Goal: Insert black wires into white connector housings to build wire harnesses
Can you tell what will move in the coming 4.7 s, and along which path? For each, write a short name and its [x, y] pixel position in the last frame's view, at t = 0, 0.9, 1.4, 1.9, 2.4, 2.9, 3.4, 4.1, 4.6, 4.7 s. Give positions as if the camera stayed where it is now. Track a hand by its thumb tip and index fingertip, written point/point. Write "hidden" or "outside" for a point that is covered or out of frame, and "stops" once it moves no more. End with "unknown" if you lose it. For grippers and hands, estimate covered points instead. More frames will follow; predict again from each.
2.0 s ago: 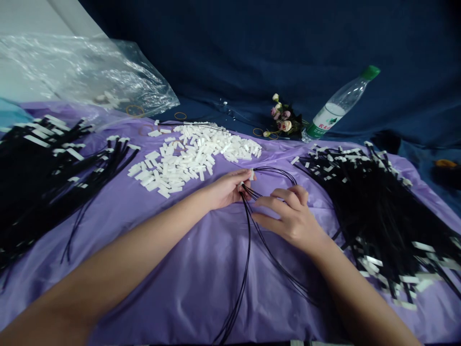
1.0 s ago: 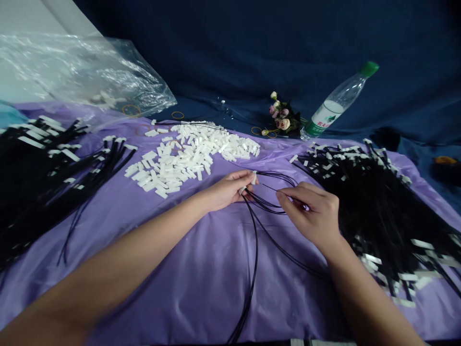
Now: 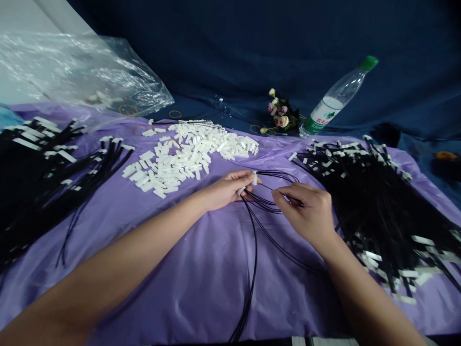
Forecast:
right hand: [278, 194]/[275, 198] [273, 193]/[269, 188] [266, 191]/[264, 188] [269, 191]/[266, 184] [256, 225]/[254, 228] [258, 224]/[252, 226] [323, 167]/[320, 171] [278, 193]/[277, 195] stops

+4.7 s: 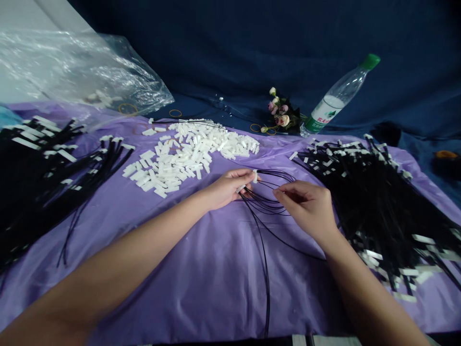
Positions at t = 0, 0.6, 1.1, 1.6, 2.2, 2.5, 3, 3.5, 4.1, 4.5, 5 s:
black wire harness with white connectors: [268, 196] [268, 196] [265, 200] [269, 191] [267, 183] [266, 183] [265, 181] [268, 191] [267, 194] stops
left hand: [259, 174]/[259, 181] [260, 174]/[261, 181] [260, 176]/[257, 184] [253, 168]/[254, 174] [244, 161]/[249, 168] [246, 161]/[251, 169] [245, 161]/[248, 168] [254, 166]/[253, 173] [256, 172]/[257, 178] stops
right hand: [277, 193]/[277, 194] [277, 188]/[275, 191] [268, 189]/[267, 188] [279, 206]/[275, 201] [257, 221]/[242, 215] [250, 220]/[237, 219] [278, 207]/[274, 203] [293, 186]/[287, 180] [277, 192]/[274, 198] [277, 193]/[275, 200] [277, 189]/[274, 190]

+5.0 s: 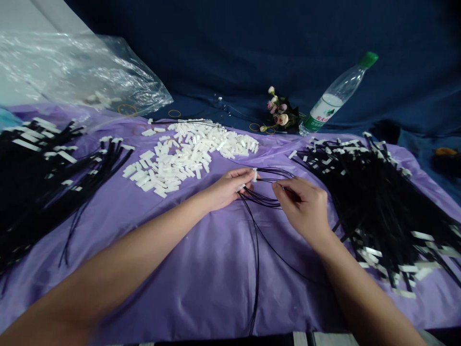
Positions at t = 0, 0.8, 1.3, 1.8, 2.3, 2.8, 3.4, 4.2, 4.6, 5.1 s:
black wire harness with white connectors: [267, 193] [263, 198] [265, 187] [264, 187] [266, 188] [269, 188] [266, 190] [266, 193] [263, 195] [265, 181]
left hand: [258, 172]/[258, 178] [260, 174]/[258, 182] [251, 165]/[253, 171] [253, 164]/[252, 172] [252, 166]/[253, 172] [250, 167]/[252, 172] [256, 168]/[255, 175] [258, 171]/[256, 178] [259, 173]/[258, 180] [245, 159]/[246, 166]
right hand: [276, 187]/[274, 188] [266, 189]/[261, 186] [260, 217]/[254, 218] [257, 208]/[254, 212] [291, 182]/[279, 177] [342, 159]/[326, 158] [274, 192]/[274, 199] [273, 189]/[272, 192] [268, 188]/[265, 189] [290, 209]/[283, 205]

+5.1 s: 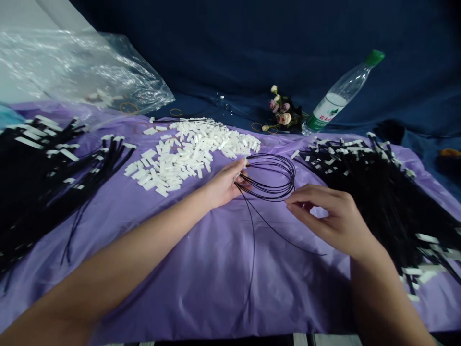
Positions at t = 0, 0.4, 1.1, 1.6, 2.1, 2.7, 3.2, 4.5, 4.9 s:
black wire harness with white connectors: [267, 181] [267, 178] [272, 189] [269, 191] [270, 191] [268, 191] [268, 193] [268, 178] [272, 177]
left hand: [247, 158]/[249, 166] [245, 157]/[248, 165] [256, 165]/[256, 172] [259, 170]/[259, 176] [259, 170]/[259, 177] [258, 168]/[259, 174] [259, 170]/[260, 176] [251, 161]/[250, 167] [253, 165]/[252, 170]
right hand: [293, 210]/[286, 205] [277, 234]/[258, 239] [290, 198]/[287, 191] [279, 194]/[274, 193] [280, 190]/[276, 191] [274, 194]/[270, 194] [276, 189]/[273, 190] [283, 194]/[277, 190] [341, 167]/[335, 164]

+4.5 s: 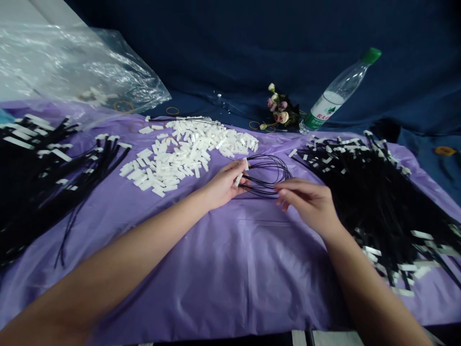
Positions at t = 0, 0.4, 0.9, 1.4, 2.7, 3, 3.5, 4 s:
black wire harness with white connectors: [266, 177] [270, 177] [270, 184] [271, 183] [275, 186] [277, 188] [278, 186] [276, 184]
left hand: [249, 160]/[248, 166] [250, 164]/[250, 169] [256, 170]/[257, 175] [256, 170]/[257, 175] [262, 179]/[262, 182] [263, 180]/[263, 182] [265, 180]/[263, 182] [266, 178]/[260, 185]
right hand: [281, 193]/[275, 190] [338, 165]/[333, 162] [276, 188]/[276, 192] [275, 187]/[274, 191] [280, 182]/[276, 191] [283, 185]/[280, 196] [282, 185]/[280, 195] [271, 183]/[263, 191]

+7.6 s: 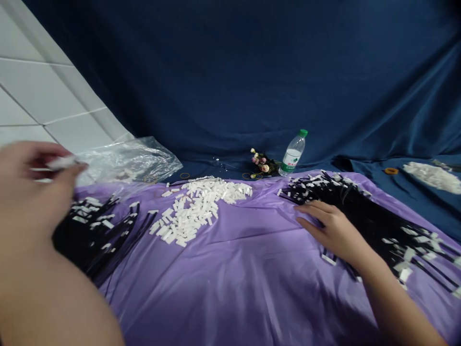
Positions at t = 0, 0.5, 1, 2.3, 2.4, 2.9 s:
black wire bundle with white connector: hidden hidden [272, 258] [266, 268] [266, 267] [265, 262]
small white connector housing: hidden hidden [247, 193] [253, 213] stops
right hand: [300, 219]/[294, 210] [245, 200]/[243, 198] [247, 197]/[246, 194] [253, 225]/[252, 227] [252, 226]/[251, 231] [259, 217]/[256, 215]

